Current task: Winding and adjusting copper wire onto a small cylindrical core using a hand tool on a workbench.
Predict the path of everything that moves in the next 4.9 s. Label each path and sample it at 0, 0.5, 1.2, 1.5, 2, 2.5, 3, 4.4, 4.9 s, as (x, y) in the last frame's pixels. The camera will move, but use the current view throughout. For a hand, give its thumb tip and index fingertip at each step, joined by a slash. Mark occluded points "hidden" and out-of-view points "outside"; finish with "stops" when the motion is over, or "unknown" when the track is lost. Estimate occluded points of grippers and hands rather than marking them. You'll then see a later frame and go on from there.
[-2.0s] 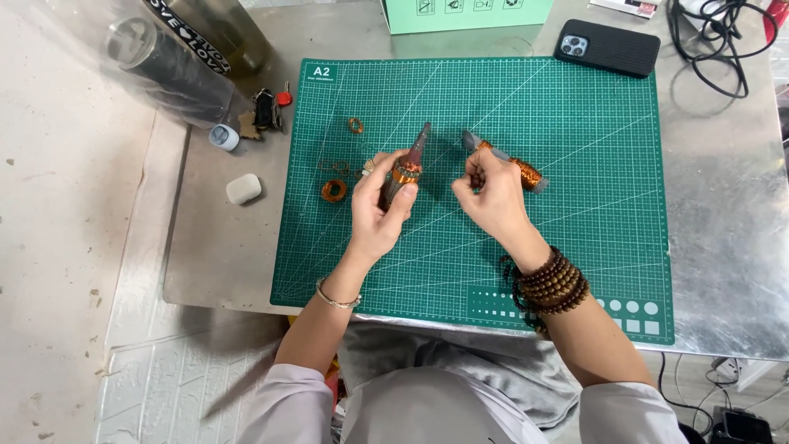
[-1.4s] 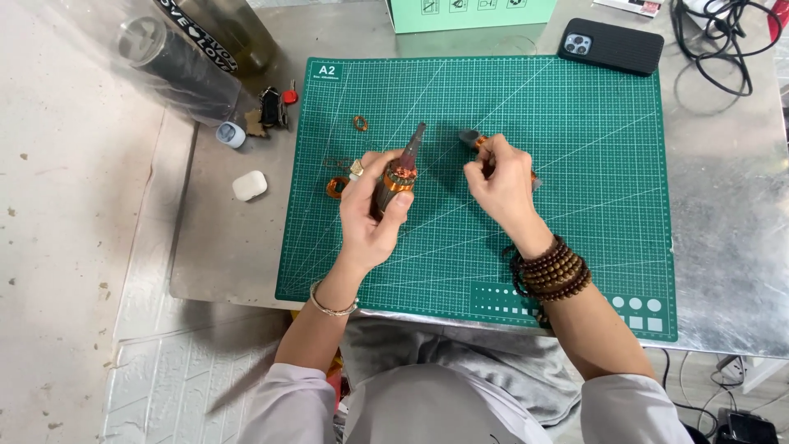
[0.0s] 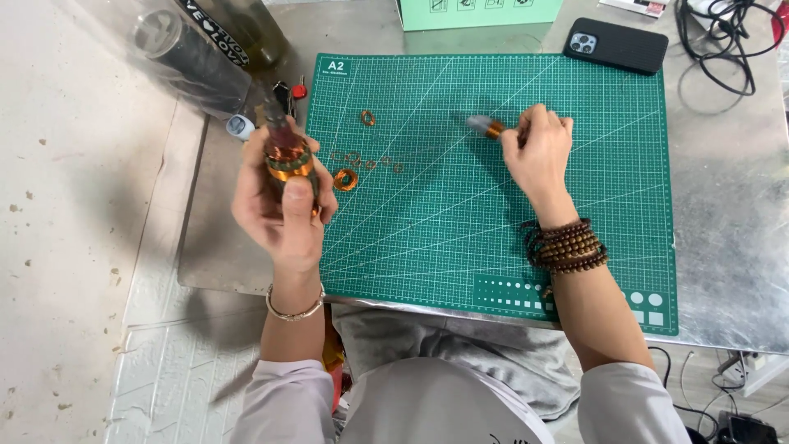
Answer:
copper-wound motor rotor with pointed shaft: (288, 158) (247, 158) (417, 148) (423, 150) (433, 158) (427, 165) (433, 164) (462, 155) (464, 157)
gray tube spool of copper wire: (509, 136) (521, 123) (541, 119) stops
left hand: (293, 178)/(279, 126) (251, 177)/(239, 120) (420, 161)/(420, 125) (425, 156)/(428, 130) (421, 157)/(444, 138) (424, 175)/(443, 152) (424, 170)/(444, 147) (451, 154)/(471, 138) (455, 157)/(468, 137)
right hand: (517, 131)/(520, 130) (528, 128)/(533, 128) (450, 166)/(442, 139) (439, 169)/(440, 155) (446, 163)/(444, 170) (440, 169)/(440, 176) (438, 169)/(441, 176) (469, 158)/(470, 167) (470, 163)/(471, 171)

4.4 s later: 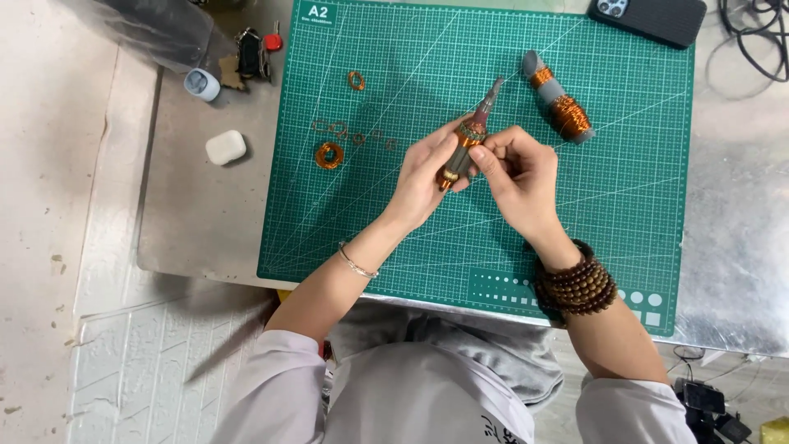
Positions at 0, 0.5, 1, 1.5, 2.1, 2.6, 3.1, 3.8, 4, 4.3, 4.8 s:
left hand: (455, 138)/(477, 117) (459, 142)/(475, 117) (459, 151)/(478, 131) (459, 148)/(476, 126) (452, 145)/(472, 124) (455, 157)/(474, 132) (458, 156)/(475, 132) (462, 155)/(478, 129) (459, 150)/(474, 123) stops

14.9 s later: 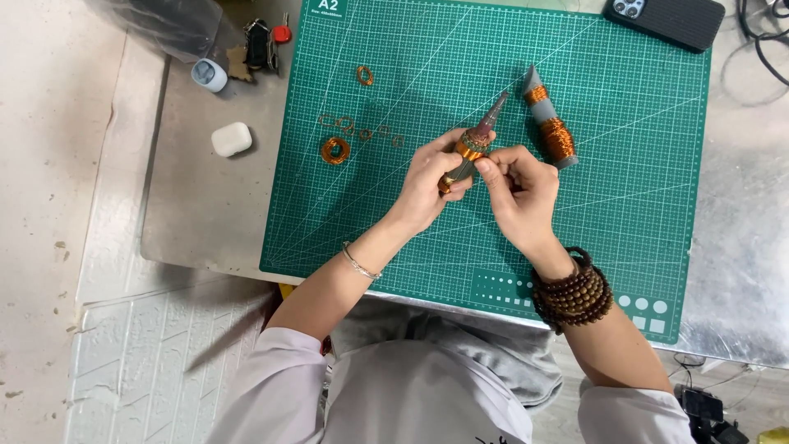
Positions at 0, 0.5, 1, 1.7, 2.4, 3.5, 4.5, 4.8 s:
gray tube spool of copper wire: (549, 118) (549, 118) (549, 118) (549, 118) (549, 118) (549, 118) (549, 118) (541, 144)

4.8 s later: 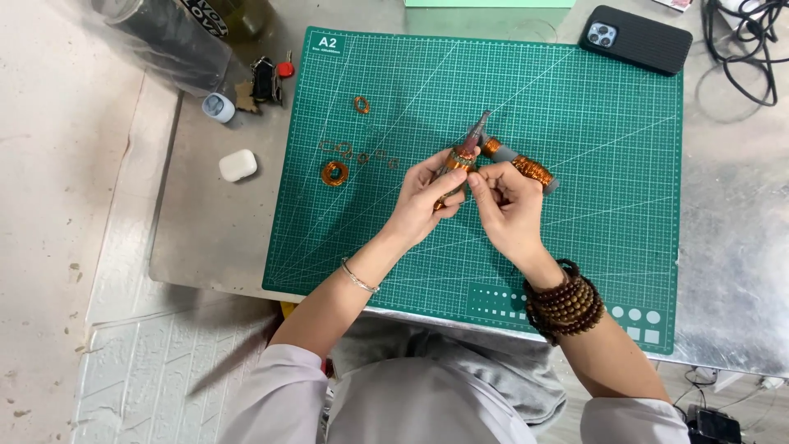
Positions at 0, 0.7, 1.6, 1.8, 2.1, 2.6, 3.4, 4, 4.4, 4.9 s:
copper-wound motor rotor with pointed shaft: (459, 164) (464, 165) (450, 159) (443, 152) (429, 147) (415, 141) (423, 146) (411, 142) (390, 136) (352, 129)
gray tube spool of copper wire: (515, 160) (512, 161) (499, 166) (499, 164) (503, 169) (496, 178) (495, 181) (516, 193) (517, 182) (546, 181)
left hand: (464, 172)/(474, 152) (452, 164)/(472, 147) (450, 162)/(467, 146) (442, 157)/(459, 141) (429, 150)/(449, 133) (412, 140)/(433, 124) (421, 149)/(440, 133) (409, 143)/(429, 126) (386, 137)/(409, 116) (344, 131)/(368, 107)
right hand: (471, 174)/(470, 185) (471, 173)/(471, 184) (473, 173)/(474, 189) (475, 173)/(477, 188) (477, 173)/(478, 188) (478, 174)/(481, 181) (488, 178)/(489, 182) (513, 161)/(514, 163) (522, 152)/(522, 152) (525, 150)/(527, 148)

